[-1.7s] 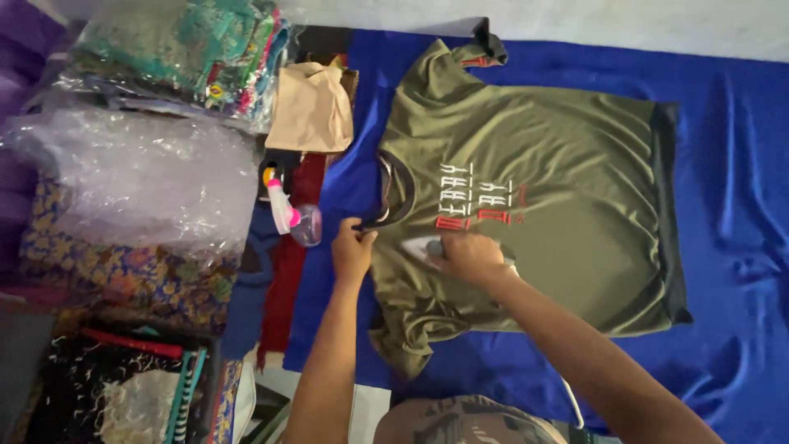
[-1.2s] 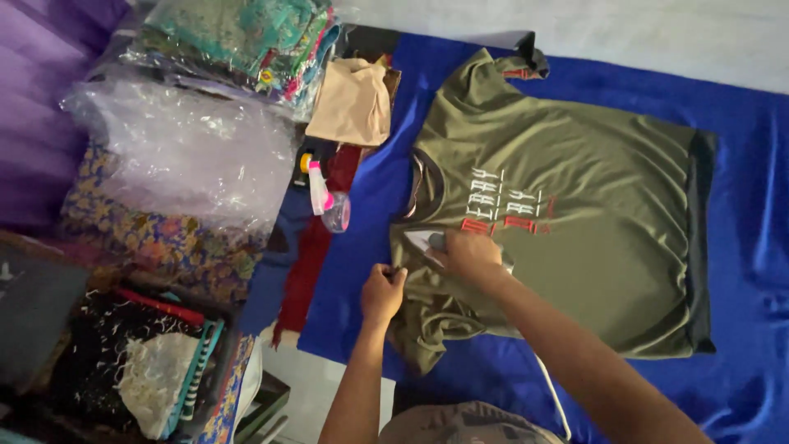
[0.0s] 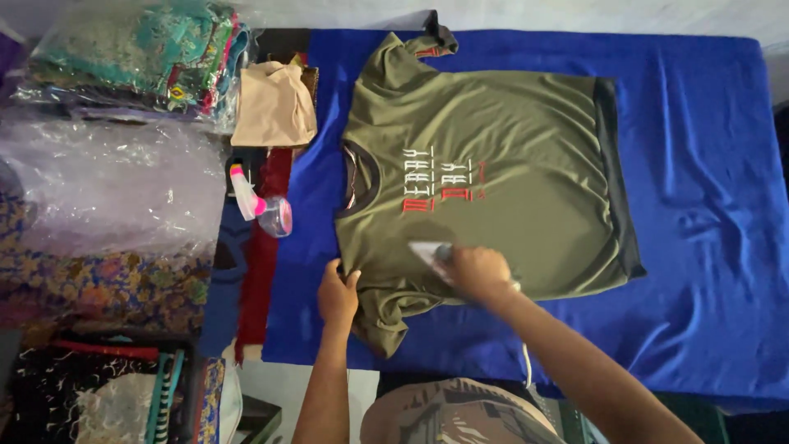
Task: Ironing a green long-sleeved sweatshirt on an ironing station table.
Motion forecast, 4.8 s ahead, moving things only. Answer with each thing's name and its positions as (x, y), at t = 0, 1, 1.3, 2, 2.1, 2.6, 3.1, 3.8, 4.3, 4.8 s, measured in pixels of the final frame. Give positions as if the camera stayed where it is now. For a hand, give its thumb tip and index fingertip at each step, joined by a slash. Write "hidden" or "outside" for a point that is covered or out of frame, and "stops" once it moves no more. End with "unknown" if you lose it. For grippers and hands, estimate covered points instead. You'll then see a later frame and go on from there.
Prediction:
white and grey clothes iron: (452, 263) (388, 231) (375, 235) (393, 251) (398, 244) (402, 237) (415, 237) (403, 242) (389, 250) (371, 245)
left hand: (358, 271)/(340, 261) (351, 271)/(344, 276) (352, 272)/(339, 276) (346, 211)/(335, 205) (351, 211)/(343, 215) (354, 222)/(337, 226) (356, 221)/(341, 218) (351, 244)/(336, 260) (353, 266)/(333, 272) (352, 279)/(331, 278)
right hand: (449, 264)/(463, 262) (370, 232)/(394, 223) (359, 237)/(383, 226) (385, 258)/(399, 245) (383, 244)/(402, 239) (385, 240)/(408, 234) (398, 239)/(423, 234) (389, 252)/(408, 236) (375, 262)/(392, 244) (359, 260)/(376, 241)

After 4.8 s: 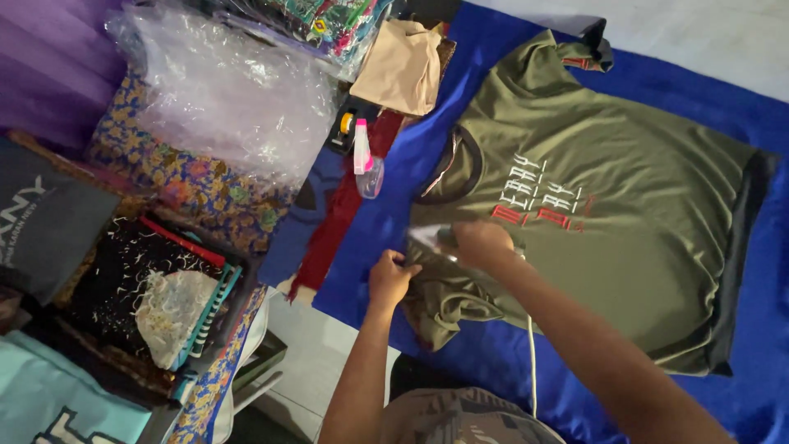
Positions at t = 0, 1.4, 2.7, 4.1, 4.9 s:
white and grey clothes iron: (455, 242) (568, 282) (530, 306) (684, 322) (690, 335)
left hand: (420, 267)/(399, 258) (420, 265)/(401, 257) (481, 277)/(472, 247) (485, 291)/(469, 253) (477, 290)/(464, 253)
right hand: (439, 252)/(460, 239) (553, 274)/(580, 271) (517, 302)/(541, 307) (685, 293)/(710, 320) (688, 309)/(709, 332)

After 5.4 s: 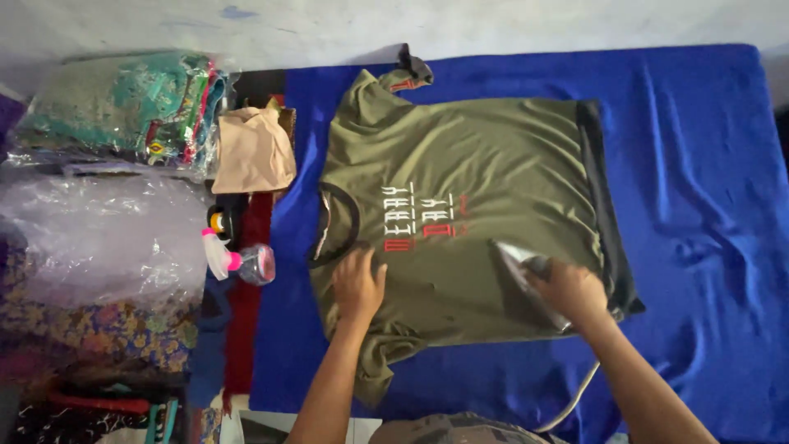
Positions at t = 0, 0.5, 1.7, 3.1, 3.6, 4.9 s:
white and grey clothes iron: (538, 282) (436, 237) (412, 197) (450, 156) (481, 205) (499, 224)
left hand: (384, 267)/(369, 247) (358, 161)/(335, 149) (354, 148)/(335, 149) (352, 195)/(348, 188) (381, 220)/(368, 196) (375, 243)/(346, 220)
right hand: (526, 273)/(554, 272) (428, 238)/(450, 239) (401, 192)/(423, 193) (439, 141)/(465, 144) (473, 200)/(497, 203) (496, 215)/(518, 215)

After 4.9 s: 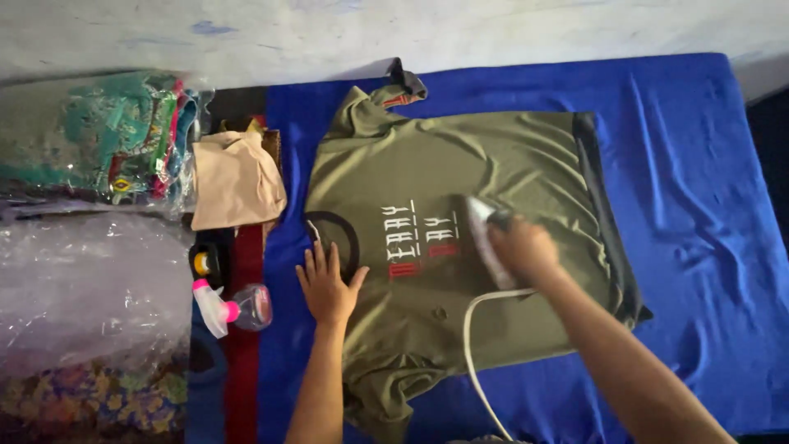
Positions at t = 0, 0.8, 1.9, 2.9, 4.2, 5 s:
white and grey clothes iron: (493, 239) (554, 288) (564, 205) (557, 184) (440, 184) (543, 169)
left hand: (365, 267)/(332, 244) (537, 171)/(542, 144) (533, 127)/(525, 114) (447, 139)/(436, 125) (381, 186)/(370, 163) (374, 218)/(348, 194)
right hand: (490, 230)/(512, 229) (549, 282)/(564, 293) (561, 191)/(571, 207) (561, 162)/(576, 175) (429, 174)/(443, 177) (538, 154)/(552, 149)

